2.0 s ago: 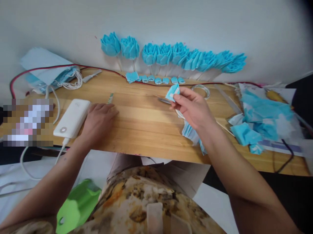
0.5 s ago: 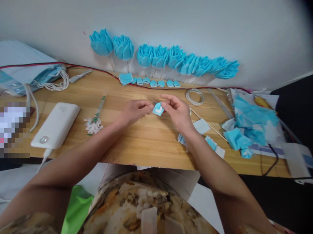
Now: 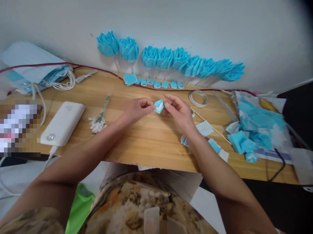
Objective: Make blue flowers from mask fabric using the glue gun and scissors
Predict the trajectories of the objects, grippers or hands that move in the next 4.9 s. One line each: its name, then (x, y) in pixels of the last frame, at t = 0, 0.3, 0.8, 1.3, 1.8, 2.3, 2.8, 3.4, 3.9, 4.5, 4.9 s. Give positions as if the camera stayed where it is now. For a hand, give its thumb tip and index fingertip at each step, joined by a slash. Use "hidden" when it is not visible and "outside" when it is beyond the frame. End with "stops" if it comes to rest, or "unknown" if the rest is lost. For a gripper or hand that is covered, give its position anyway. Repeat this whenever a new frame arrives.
small folded blue fabric petal: (159, 107) (130, 90) (134, 94) stops
white-handled scissors: (192, 113) (192, 113) (192, 113) (192, 113) (176, 112) (203, 104) (212, 109) stops
blue and white mask fabric piece: hidden hidden hidden (184, 125) (184, 125) (184, 125) (184, 125) (173, 114) (150, 101) stops
left hand: (154, 106)/(151, 109) (129, 94)/(129, 96) (131, 97)/(134, 94) (131, 97)/(135, 95) (159, 116)/(165, 115) (167, 132)/(171, 134) (167, 133)/(170, 135) (166, 118)/(166, 96) (153, 101)/(151, 98) (157, 103)/(155, 101) (157, 103)/(157, 100)
right hand: (164, 103)/(163, 96) (172, 97)/(171, 92) (179, 94)/(179, 88) (195, 95)/(191, 89) (181, 118)/(175, 108) (202, 108)/(200, 97) (197, 113)/(193, 109) (180, 109)/(177, 111) (166, 139)/(158, 132) (177, 107)/(175, 98) (167, 107)/(162, 103)

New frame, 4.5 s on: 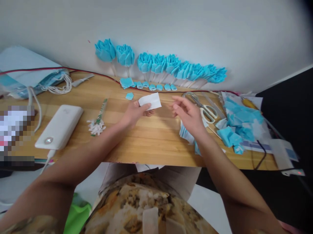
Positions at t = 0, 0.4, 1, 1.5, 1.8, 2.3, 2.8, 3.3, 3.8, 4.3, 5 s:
blue and white mask fabric piece: (150, 101) (148, 101) (153, 103) (154, 103) (155, 106) (156, 102) (155, 102) (153, 104) (153, 103) (157, 104) (159, 105)
left hand: (153, 104)/(152, 102) (154, 104)/(153, 102) (156, 105)/(155, 106) (157, 111)/(155, 103) (153, 112)/(155, 103) (159, 109)/(155, 114) (158, 107)/(155, 113) (157, 108)/(153, 111) (155, 109)/(152, 115) (158, 110)/(153, 116) (155, 109)/(153, 113)
right hand: (172, 106)/(170, 99) (163, 107)/(158, 104) (161, 108)/(161, 109) (160, 108)/(161, 105) (158, 111)/(159, 95) (158, 110)/(158, 98) (161, 107)/(159, 98) (159, 113)/(155, 113) (157, 110)/(158, 111) (158, 109)/(160, 97) (156, 112)/(157, 109)

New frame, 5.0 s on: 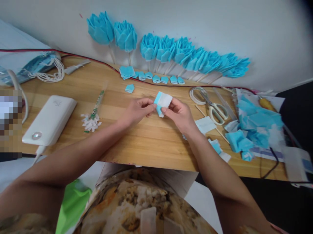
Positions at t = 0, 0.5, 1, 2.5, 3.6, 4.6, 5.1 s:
blue and white mask fabric piece: (162, 103) (162, 111) (159, 113) (163, 106) (164, 113) (161, 108) (161, 108)
left hand: (158, 106)/(155, 110) (159, 111)/(155, 117) (158, 108)/(157, 114) (158, 106)/(157, 110) (162, 115)/(155, 120) (160, 110)/(153, 115) (159, 106)/(155, 114)
right hand: (159, 109)/(160, 105) (160, 109)/(161, 103) (164, 111)/(161, 110) (159, 107)/(163, 111) stops

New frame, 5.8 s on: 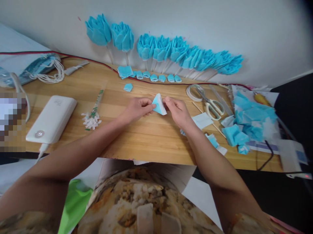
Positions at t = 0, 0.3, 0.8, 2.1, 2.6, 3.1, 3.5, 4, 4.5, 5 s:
blue and white mask fabric piece: (159, 105) (159, 105) (160, 106) (159, 107) (159, 106) (159, 105) (159, 105) (156, 100) stops
left hand: (156, 106)/(151, 112) (156, 106)/(152, 112) (156, 106)/(152, 111) (156, 107)/(150, 113) (155, 106)/(150, 112) (156, 105)/(150, 111) (156, 106)/(151, 111) (154, 101)/(147, 108) (153, 103)/(148, 108) (155, 104)/(149, 109)
right hand: (165, 96)/(165, 110) (167, 95)/(163, 110) (167, 96)/(163, 110) (165, 97)/(167, 109) (166, 96)/(164, 109) (166, 96)/(162, 109) (158, 104)/(161, 109) (160, 106)/(157, 98) (158, 105)/(159, 106) (157, 105)/(160, 106)

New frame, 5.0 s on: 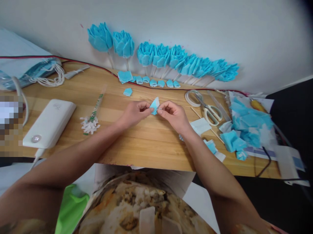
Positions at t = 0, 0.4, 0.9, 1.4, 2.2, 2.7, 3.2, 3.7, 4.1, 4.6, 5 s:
blue and white mask fabric piece: (155, 106) (156, 107) (156, 108) (155, 106) (153, 105) (155, 106) (155, 107) (156, 112) (155, 115) (155, 113) (155, 112)
right hand: (156, 111)/(159, 111) (156, 111)/(155, 103) (155, 110)/(158, 111) (163, 106)/(160, 100) (156, 111)/(154, 111) (154, 112)/(159, 104) (154, 113)/(154, 99) (155, 112)/(154, 106) (158, 112)/(155, 112) (160, 111)/(153, 111) (160, 109)/(153, 110)

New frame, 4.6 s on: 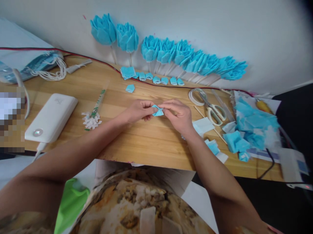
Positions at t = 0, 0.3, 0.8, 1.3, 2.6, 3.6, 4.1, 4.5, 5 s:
white-handled scissors: (211, 108) (211, 108) (211, 108) (211, 108) (211, 108) (223, 101) (216, 100) (208, 99) (197, 98)
thin white tape roll: (198, 97) (198, 97) (198, 97) (198, 97) (198, 97) (198, 97) (198, 97) (188, 100) (171, 105)
left hand: (160, 111)/(155, 113) (158, 109)/(155, 112) (158, 110)/(154, 113) (158, 110)/(155, 114) (155, 106)/(151, 111) (159, 107)/(151, 111) (159, 109)/(151, 112) (159, 110)/(153, 114) (159, 115)/(154, 117)
right hand: (163, 109)/(156, 108) (164, 107)/(156, 108) (159, 109)/(157, 104) (158, 109)/(158, 99) (206, 125)/(191, 118) (216, 107)/(221, 95) unknown

